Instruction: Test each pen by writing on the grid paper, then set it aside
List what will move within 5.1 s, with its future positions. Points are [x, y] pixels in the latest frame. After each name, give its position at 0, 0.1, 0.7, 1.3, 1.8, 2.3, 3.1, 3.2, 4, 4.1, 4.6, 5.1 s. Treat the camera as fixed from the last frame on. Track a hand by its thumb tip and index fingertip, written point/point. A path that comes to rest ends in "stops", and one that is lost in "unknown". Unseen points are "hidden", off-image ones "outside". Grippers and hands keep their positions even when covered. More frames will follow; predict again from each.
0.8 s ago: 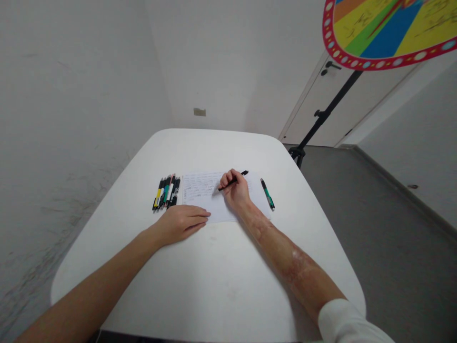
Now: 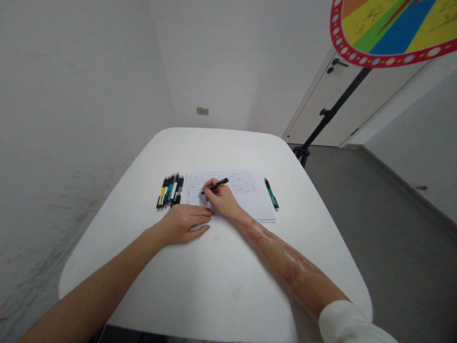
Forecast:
black click pen: [215, 186] [214, 187] [214, 187] [215, 186] [216, 186] [217, 185] [218, 184] [218, 185] [220, 184] [228, 184] [296, 186] [278, 191]
right hand: [204, 189]/[204, 192] [204, 190]/[205, 193] [204, 191]/[206, 195] [205, 191]/[208, 195] [206, 191]/[208, 194] [207, 190]/[209, 193] [209, 189]/[210, 193] [209, 189]/[211, 193] [213, 192]/[212, 179] [223, 197]/[220, 180] [287, 197]/[284, 172] [275, 197]/[270, 182]

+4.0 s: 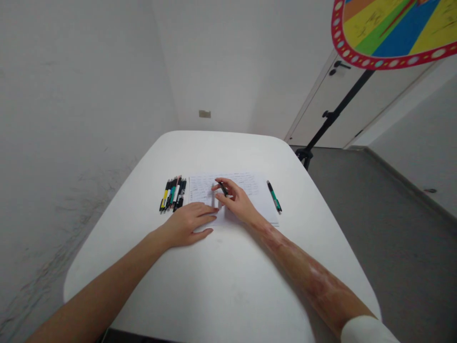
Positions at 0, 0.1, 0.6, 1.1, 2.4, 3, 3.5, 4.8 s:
black click pen: [223, 188] [230, 188] [295, 189] [278, 194] [281, 196] stops
black and silver pen: hidden hidden hidden [181, 191] [184, 191] [193, 187] [230, 199] [223, 203]
left hand: [211, 227]/[218, 220] [211, 226]/[217, 221] [208, 223]/[212, 224] [206, 221]/[207, 222] [185, 199]/[178, 202] [187, 194]/[185, 196] [220, 205]/[217, 204] [217, 207]/[215, 203]
right hand: [215, 195]/[214, 182] [226, 199]/[222, 182] [289, 200]/[287, 175] [277, 200]/[273, 185] [266, 206]/[261, 195] [268, 203]/[263, 195] [245, 191]/[249, 205] [241, 200]/[247, 211]

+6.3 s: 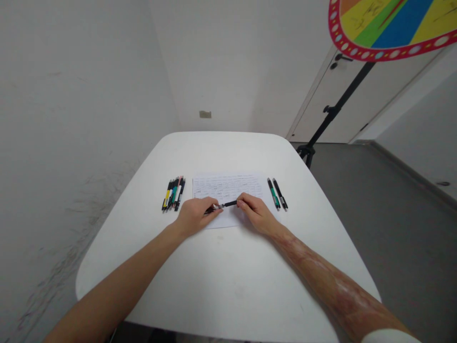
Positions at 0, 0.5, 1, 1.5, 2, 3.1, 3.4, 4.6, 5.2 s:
black and silver pen: [220, 207] [218, 206] [217, 206] [216, 202] [213, 201] [213, 210] [216, 211] [203, 207] [205, 197]
left hand: [221, 210]/[217, 205] [219, 208]/[216, 208] [217, 206]/[214, 209] [215, 204]/[214, 204] [215, 201]/[211, 204] [212, 211]/[207, 212] [217, 211]/[214, 211] [205, 204]/[199, 208] [217, 210]/[211, 215]
right hand: [238, 202]/[239, 210] [236, 203]/[234, 209] [236, 203]/[232, 206] [243, 198]/[238, 200] [239, 201]/[235, 199] [235, 204]/[233, 203] [236, 201]/[234, 200] [249, 192]/[247, 196] [246, 194]/[244, 196]

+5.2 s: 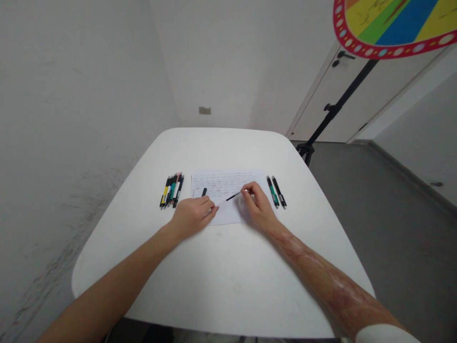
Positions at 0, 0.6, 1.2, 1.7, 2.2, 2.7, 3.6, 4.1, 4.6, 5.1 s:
thin ink refill: [228, 199] [216, 198] [215, 199] [215, 199] [215, 199] [215, 199] [215, 199] [218, 197] [217, 190] [221, 201]
left hand: [216, 207]/[210, 212] [219, 208]/[216, 206] [224, 211]/[226, 211] [217, 207]/[214, 210] [218, 206]/[215, 205] [201, 193]/[200, 193] [206, 191]/[205, 191] [220, 199]/[213, 200] [214, 194]/[211, 195] [216, 203]/[216, 206]
right hand: [245, 191]/[243, 193] [229, 208]/[228, 205] [229, 212]/[227, 210] [231, 202]/[229, 202] [231, 203]/[229, 201] [251, 186]/[248, 187] [237, 209]/[228, 204] [229, 211]/[230, 215] [237, 201]/[236, 200] [239, 196]/[240, 194]

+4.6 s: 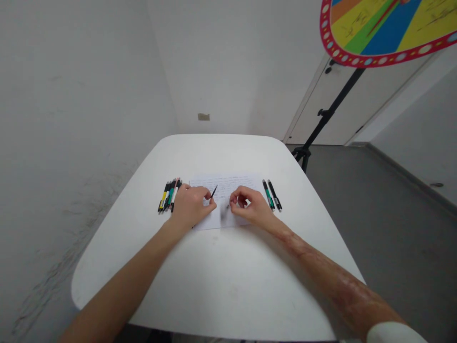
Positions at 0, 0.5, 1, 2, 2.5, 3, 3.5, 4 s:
black and silver pen: [200, 197] [200, 197] [200, 197] [200, 197] [200, 197] [200, 205] [213, 208] [212, 206]
thin ink refill: [213, 194] [217, 205] [219, 205] [218, 204] [220, 207] [232, 196] [241, 192] [240, 193]
left hand: [211, 198]/[208, 199] [214, 207]/[213, 209] [215, 207]/[214, 210] [216, 206]/[216, 207] [221, 211]/[220, 207] [203, 205]/[199, 205] [216, 207]/[213, 208] [216, 206]/[213, 206]
right hand: [233, 205]/[232, 204] [236, 200]/[237, 197] [235, 198]/[236, 198] [226, 206]/[225, 202] [228, 204]/[227, 205] [239, 192]/[240, 194] [252, 186]/[252, 190] [250, 188]/[251, 191]

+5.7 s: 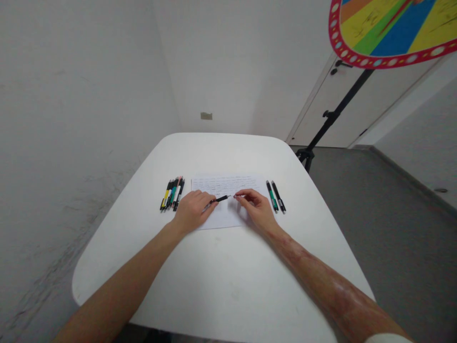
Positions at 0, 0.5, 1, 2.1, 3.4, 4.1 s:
black and silver pen: [214, 201] [217, 204] [219, 207] [220, 208] [224, 205] [275, 193]
left hand: [217, 203]/[215, 202] [220, 207]/[217, 205] [222, 210]/[219, 208] [222, 211]/[221, 210] [220, 208]/[216, 205] [200, 193]/[206, 193]
right hand: [236, 197]/[235, 196] [233, 202]/[231, 200] [233, 200]/[236, 209] [235, 202]/[241, 213] [228, 208]/[222, 204] [292, 180]/[277, 200]

